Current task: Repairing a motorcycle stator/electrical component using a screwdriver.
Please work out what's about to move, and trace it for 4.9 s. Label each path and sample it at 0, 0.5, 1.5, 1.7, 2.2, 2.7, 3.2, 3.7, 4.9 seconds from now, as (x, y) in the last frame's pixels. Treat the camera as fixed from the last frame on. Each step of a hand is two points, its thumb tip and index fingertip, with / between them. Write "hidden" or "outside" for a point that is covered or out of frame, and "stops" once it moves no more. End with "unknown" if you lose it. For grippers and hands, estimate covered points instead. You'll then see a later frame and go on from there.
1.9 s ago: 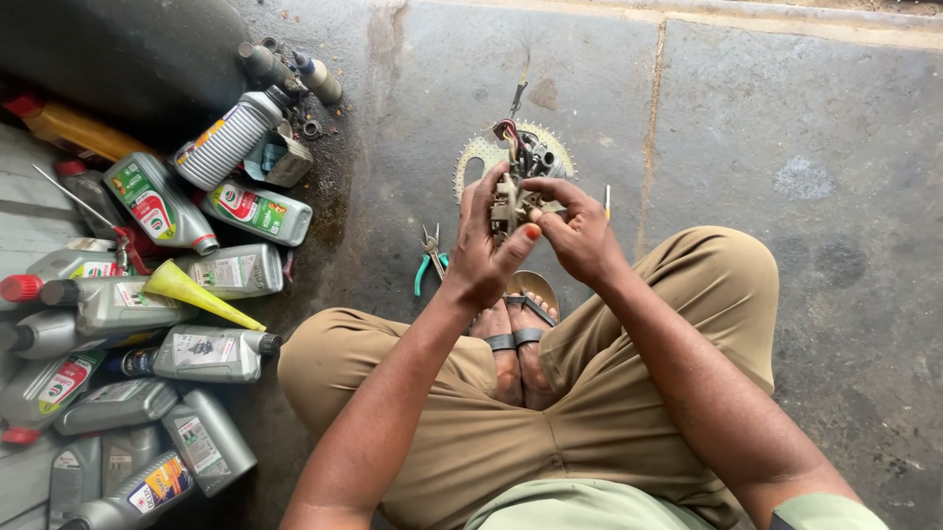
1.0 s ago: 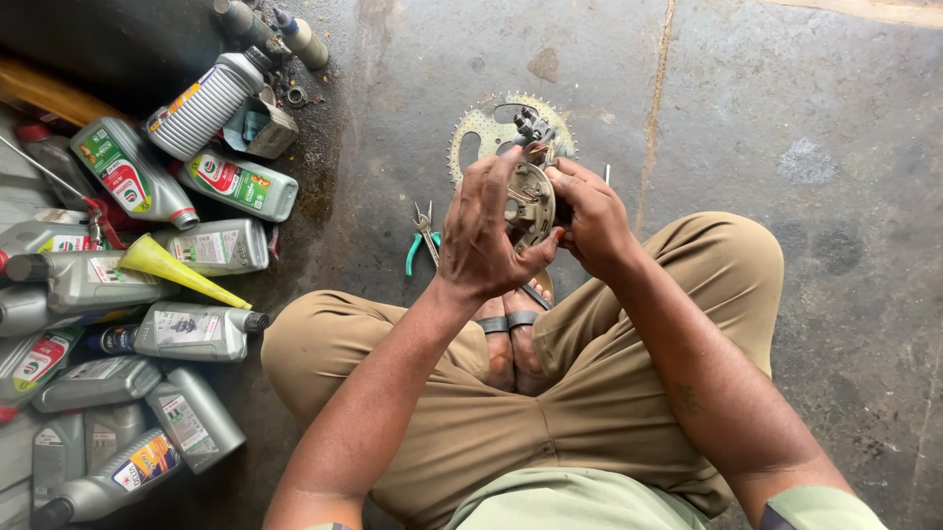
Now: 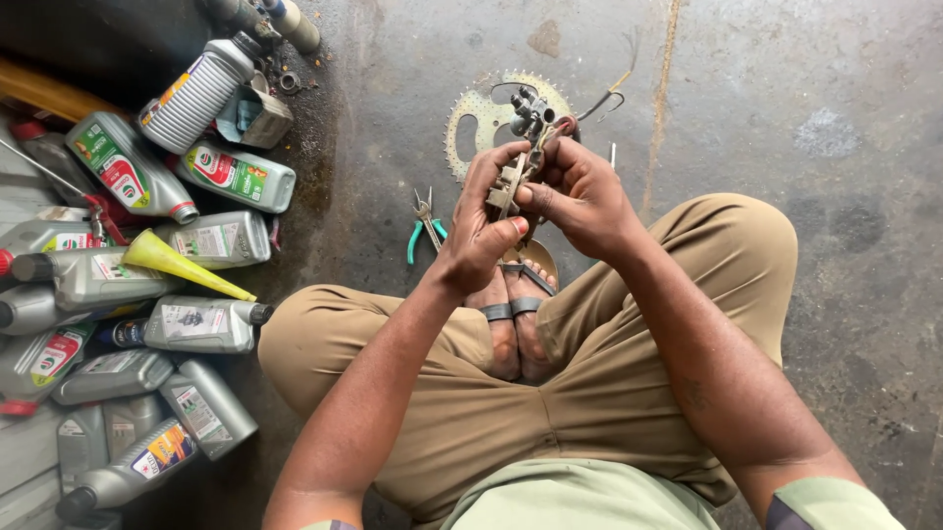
round metal stator plate with coil and wires: (516, 185) (506, 182) (534, 191) (528, 203) (514, 203) (521, 217) (517, 213) (516, 208) (505, 205)
left hand: (517, 230)/(522, 147) (511, 224)/(514, 140) (566, 258)/(479, 126) (526, 223)/(510, 145) (531, 238)/(476, 152) (526, 249)/(495, 165) (505, 248)/(512, 164) (491, 220)/(512, 159) (487, 179)/(505, 183)
right hand: (522, 191)/(524, 167) (528, 189)/(529, 166) (562, 171)/(540, 179) (565, 169)/(540, 175) (547, 173)/(524, 185) (544, 191)/(523, 203) (553, 179)/(542, 205) (544, 190)/(529, 200) (543, 187)/(533, 179)

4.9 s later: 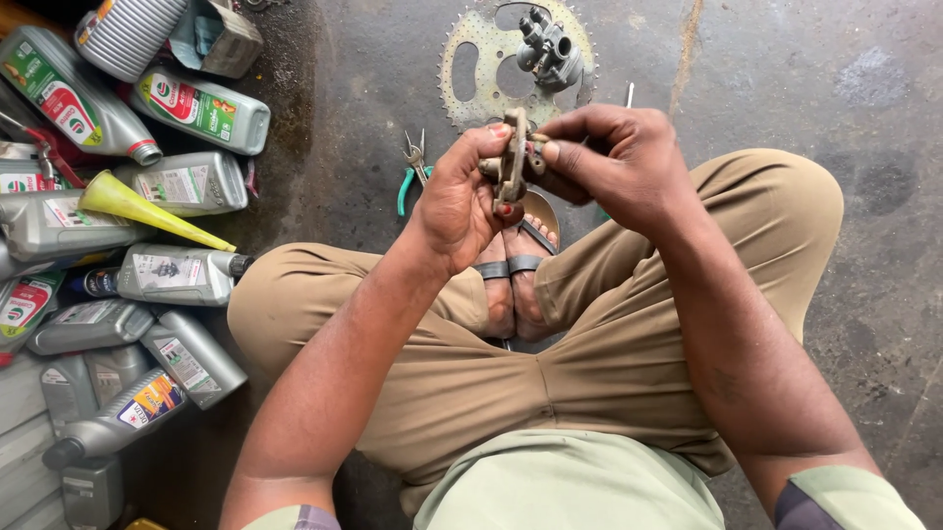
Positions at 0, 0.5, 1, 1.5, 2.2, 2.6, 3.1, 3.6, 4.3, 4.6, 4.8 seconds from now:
round metal stator plate with coil and wires: (513, 159) (493, 148) (478, 130) (496, 132) (489, 135) (487, 135) (478, 136) (477, 147) (469, 153) (468, 141) (480, 137)
left hand: (494, 129)/(514, 133) (468, 144)/(505, 93) (447, 121)/(486, 93) (468, 129)/(497, 74) (461, 132)/(492, 74) (459, 129)/(491, 74) (451, 128)/(487, 74) (446, 141)/(494, 88) (431, 148)/(485, 93) (430, 140)/(483, 76) (433, 131)/(498, 81)
right hand: (557, 139)/(546, 130) (569, 121)/(553, 121) (575, 141)/(548, 136) (618, 129)/(587, 105) (611, 145)/(588, 114) (609, 143)/(585, 120) (585, 171)/(579, 129) (533, 233)/(546, 208) (521, 235)/(528, 211) (538, 219)/(544, 174) (536, 215)/(545, 172)

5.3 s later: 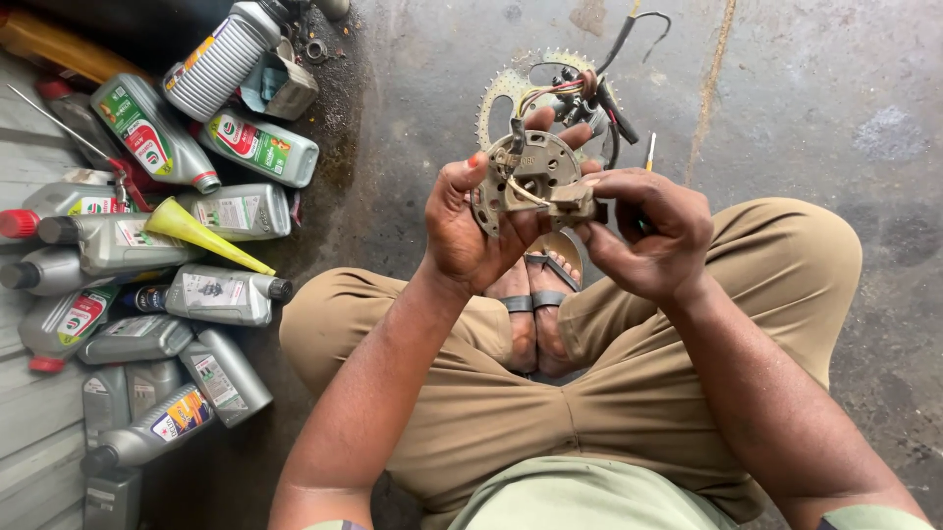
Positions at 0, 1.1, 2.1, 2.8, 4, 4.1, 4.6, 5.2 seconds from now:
round metal stator plate with coil and wires: (526, 180) (521, 185) (527, 209) (552, 221) (530, 192) (528, 192) (515, 184) (527, 181)
left hand: (478, 160)/(548, 112) (454, 143)/(519, 112) (498, 160)/(559, 170) (536, 172)/(585, 189) (488, 150)/(553, 149) (486, 149)/(551, 148) (465, 149)/(529, 138) (510, 169)/(512, 132)
right hand: (584, 227)/(592, 189) (543, 254)/(557, 177) (554, 213)/(560, 176) (577, 185)/(582, 163) (649, 147)/(637, 127) (656, 138)/(641, 128) (577, 196)/(573, 181) (556, 213)/(583, 181)

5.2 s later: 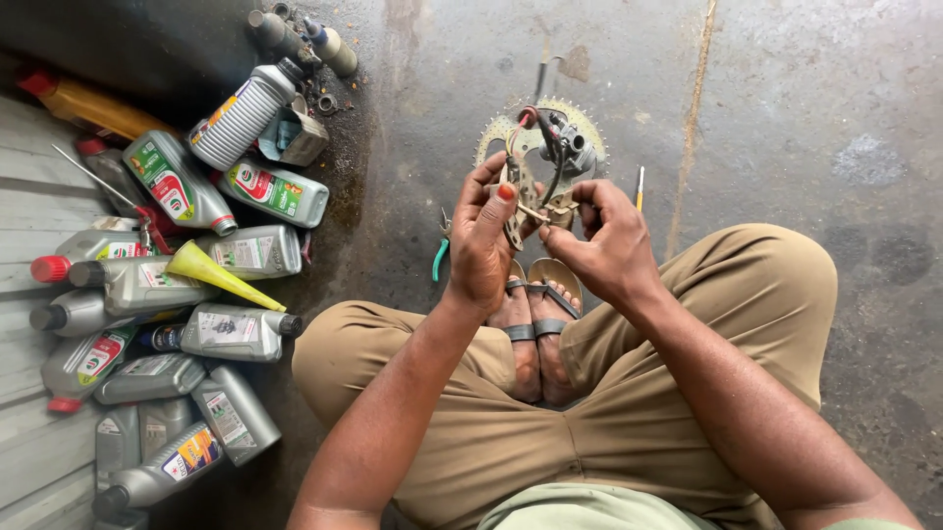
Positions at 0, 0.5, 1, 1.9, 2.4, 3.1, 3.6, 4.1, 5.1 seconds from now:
round metal stator plate with coil and wires: (520, 202) (531, 214) (511, 206) (506, 223) (502, 232) (502, 212) (504, 214) (509, 222) (517, 219)
left hand: (503, 191)/(505, 157) (519, 228)/(514, 148) (523, 247)/(495, 148) (544, 229)/(473, 202) (555, 261)/(455, 204) (442, 189)/(510, 160) (453, 194)/(510, 160) (469, 218)/(508, 156) (550, 243)/(494, 167)
right hand: (549, 231)/(573, 200) (569, 250)/(612, 267) (565, 254)/(614, 265) (541, 252)/(546, 240) (543, 278)/(536, 260) (569, 234)/(567, 222) (537, 268)/(549, 226) (551, 260)/(558, 243) (559, 244)/(552, 222)

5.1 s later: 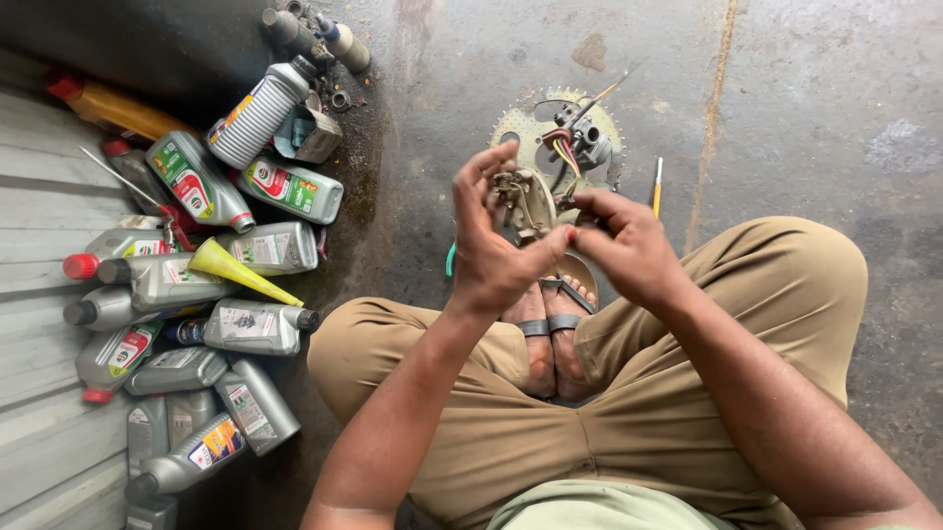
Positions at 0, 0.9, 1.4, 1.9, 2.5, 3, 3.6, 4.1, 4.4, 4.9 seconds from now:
round metal stator plate with coil and wires: (526, 206) (554, 227) (541, 230) (555, 220) (410, 162) (415, 148) (404, 148) (471, 168) (492, 186) (516, 201)
left hand: (560, 230)/(501, 152) (582, 250)/(549, 200) (569, 239)/(493, 143) (551, 223)/(542, 172) (390, 168)/(362, 134) (389, 159)/(372, 126) (381, 160)/(363, 127) (461, 175)/(445, 142) (413, 163)/(473, 149) (452, 158)/(540, 173)
right hand: (570, 232)/(563, 209) (573, 218)/(551, 229) (587, 204)/(564, 227) (611, 172)/(585, 200) (622, 187)/(591, 158) (590, 182)/(583, 184) (582, 186)/(580, 185) (528, 183)/(520, 149) (545, 186)/(527, 170) (557, 184)/(544, 172)

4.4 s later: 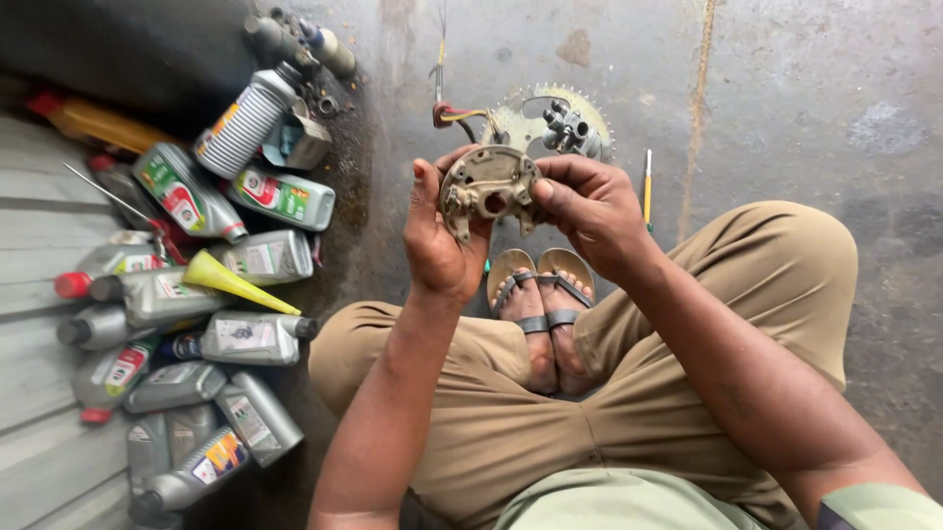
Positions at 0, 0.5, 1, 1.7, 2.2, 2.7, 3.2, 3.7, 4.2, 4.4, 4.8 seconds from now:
round metal stator plate with coil and wires: (492, 187) (515, 201) (502, 220) (476, 196) (485, 194) (474, 210) (489, 205) (497, 211) (490, 213) (489, 215) (518, 230)
screwdriver with green handle and yellow shaft: (647, 209) (647, 209) (647, 209) (647, 209) (695, 237) outside outside (504, 510) outside outside outside
left hand: (413, 168)/(472, 152) (451, 161)/(537, 173) (478, 173)/(540, 177) (420, 167)/(488, 141) (432, 162)/(496, 131) (439, 185)/(474, 145) (441, 179)/(496, 134) (446, 184)/(504, 141) (442, 190)/(500, 143) (443, 190)/(500, 146) (473, 195)/(528, 164)
right hand: (544, 186)/(525, 171) (555, 183)/(541, 171) (547, 190)/(533, 162) (769, 204)/(769, 216) (805, 263)/(817, 266) outside (729, 469)/(856, 484) (653, 366)/(715, 358) (676, 425)/(759, 432) (683, 469)/(782, 491) (865, 511)/(831, 413)

